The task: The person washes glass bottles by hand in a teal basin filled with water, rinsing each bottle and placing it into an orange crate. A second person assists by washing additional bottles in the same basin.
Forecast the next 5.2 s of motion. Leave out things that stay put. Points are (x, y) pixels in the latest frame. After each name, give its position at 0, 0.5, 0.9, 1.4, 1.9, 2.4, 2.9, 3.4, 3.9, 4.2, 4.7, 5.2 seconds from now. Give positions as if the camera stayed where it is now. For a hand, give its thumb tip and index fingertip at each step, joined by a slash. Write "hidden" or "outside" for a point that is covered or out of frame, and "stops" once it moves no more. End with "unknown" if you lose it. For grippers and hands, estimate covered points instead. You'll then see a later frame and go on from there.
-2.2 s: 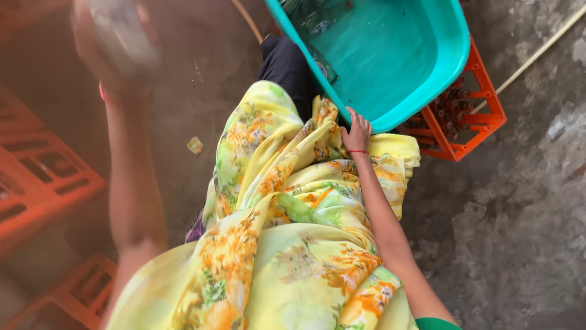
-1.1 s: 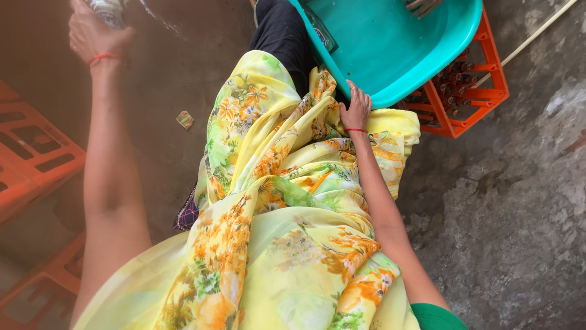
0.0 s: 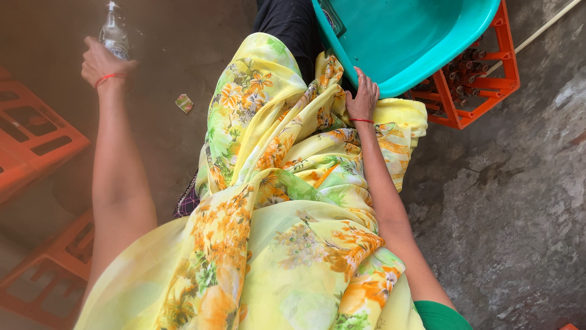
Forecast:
clear glass bottle with blue label: (114, 36) (116, 19) (117, 23) (117, 57) (117, 63) (117, 70) (116, 77) (129, 87) (146, 98) (141, 36) (367, 12) (412, 53)
left hand: (132, 65)/(95, 47) (143, 35)/(94, 13) (147, 45)/(101, 27) (140, 79)/(104, 61) (139, 86)/(104, 69) (136, 92)/(103, 75) (135, 98)/(100, 81) (143, 115)/(106, 97) (158, 115)/(127, 100) (161, 62)/(122, 39) (378, 43)/(349, 12) (399, 79)/(400, 49)
right hand: (346, 93)/(356, 68) (345, 95)/(354, 70) (345, 95)/(354, 71) (345, 95)/(355, 70) (345, 96)/(355, 72) (345, 96)/(355, 72) (347, 96)/(356, 72) (349, 94)/(359, 69) (349, 95)/(360, 70) (350, 96)/(360, 73) (375, 98)/(374, 87) (412, 38)/(422, 41)

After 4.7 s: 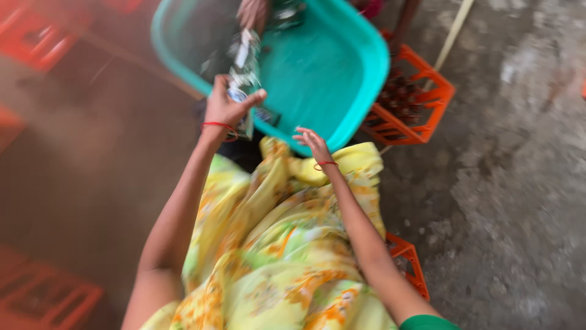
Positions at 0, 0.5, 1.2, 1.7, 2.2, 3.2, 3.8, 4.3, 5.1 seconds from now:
clear glass bottle with blue label: (244, 81) (321, 90) (316, 81) (303, 99) (320, 130) (322, 113) (311, 101) (312, 96) (315, 100)
left hand: (261, 97)/(234, 85) (320, 114)/(309, 92) (319, 97)/(312, 82) (299, 86)/(303, 64) (314, 91)/(318, 65) (300, 98)/(297, 94) (286, 85)/(284, 71) (293, 84)/(284, 75) (288, 85)/(285, 78)
right hand: (304, 135)/(301, 127) (315, 80)/(328, 79) (307, 79)/(320, 75) (299, 110)/(307, 95) (304, 113)/(301, 105) (310, 113)/(320, 93) (308, 115)/(314, 91) (310, 113)/(315, 87) (311, 118)/(317, 91)

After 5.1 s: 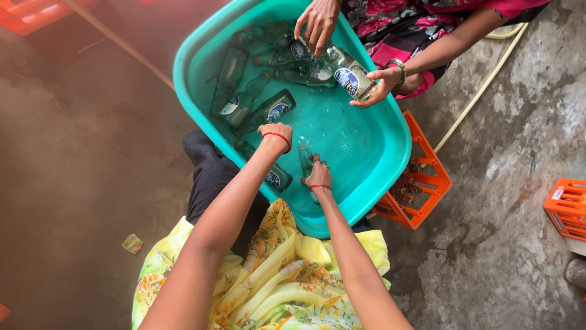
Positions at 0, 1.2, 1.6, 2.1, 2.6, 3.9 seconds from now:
clear glass bottle with blue label: (308, 163) (315, 154) (313, 155) (323, 135) (337, 144) (394, 183)
left hand: (284, 145)/(282, 135) (279, 150)/(278, 140) (277, 146)/(278, 137) (271, 116)/(266, 108) (262, 114)/(261, 93) (212, 131)/(185, 101)
right hand: (300, 181)/(312, 155) (311, 168)/(317, 141) (308, 172)/(318, 146) (309, 147)/(337, 118) (337, 166)/(332, 124) (397, 187)/(388, 154)

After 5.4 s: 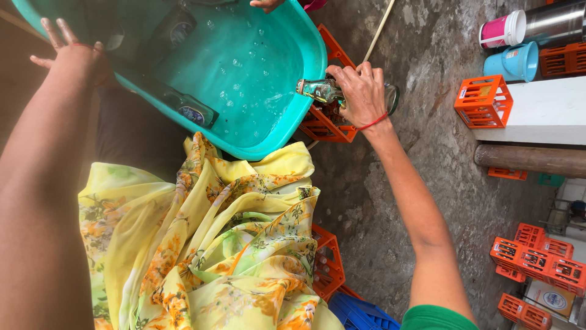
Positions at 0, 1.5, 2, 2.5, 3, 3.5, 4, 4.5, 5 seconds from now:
clear glass bottle with blue label: (191, 110) (191, 110) (191, 110) (191, 110) (191, 110) (223, 83) (231, 40) (230, 49) (207, 28)
left hand: (102, 44)/(71, 23) (136, 23)/outside (122, 11)/outside (106, 4)/outside (128, 56)/(112, 21) (190, 36)/(160, 14) outside outside/(214, 8) outside/(207, 4)

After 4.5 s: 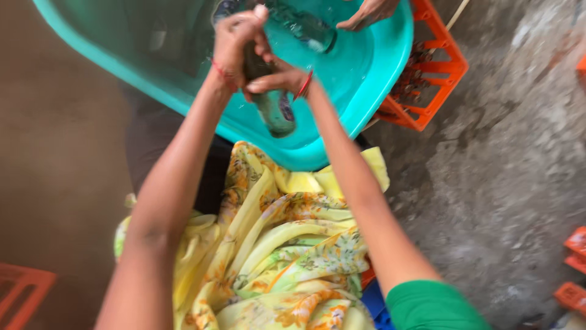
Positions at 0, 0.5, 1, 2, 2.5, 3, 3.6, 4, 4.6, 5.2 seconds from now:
clear glass bottle with blue label: (269, 96) (246, 76) (250, 74) (260, 86) (279, 61) (283, 68) (265, 53) outside outside outside
left hand: (260, 9)/(253, 36) (254, 9)/(245, 39) (231, 4)/(240, 23) (252, 60)/(236, 50) (239, 34)/(237, 37) (237, 53)/(232, 47) (279, 86)/(249, 36) (43, 70)/(54, 44) outside outside
right hand: (248, 86)/(242, 68) (245, 119)/(244, 106) (263, 103)/(260, 93) (261, 113)/(274, 84) (267, 90)/(279, 62) (259, 74)/(270, 50) (261, 72)/(268, 40) (278, 120)/(278, 108) (288, 110)/(282, 111) (289, 107)/(281, 108)

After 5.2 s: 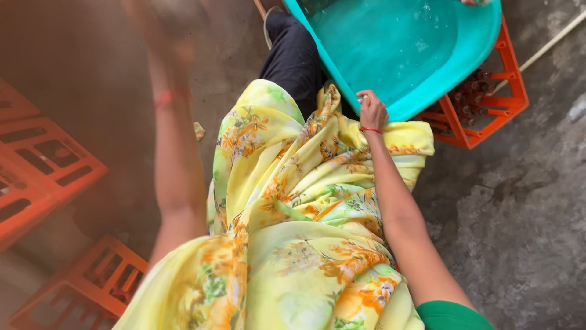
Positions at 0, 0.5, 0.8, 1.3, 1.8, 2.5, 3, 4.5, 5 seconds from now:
clear glass bottle with blue label: (179, 18) (187, 45) (183, 31) (180, 42) (186, 62) (190, 53) (196, 43) (369, 87) (369, 83)
left hand: (142, 2)/outside (166, 21)/(177, 10) (164, 26)/(171, 16) (176, 20)/(178, 15) (185, 51)/(191, 55) (179, 30)/(192, 39) (178, 9)/(196, 19) (339, 105)/(336, 83) (342, 92)/(343, 77)
right hand: (367, 103)/(358, 103) (366, 102)/(357, 102) (366, 107)/(357, 106) (367, 104)/(358, 105) (372, 98)/(363, 98) (373, 98)/(363, 98) (372, 103)/(363, 103) (359, 103)/(378, 85) (361, 99)/(377, 80)

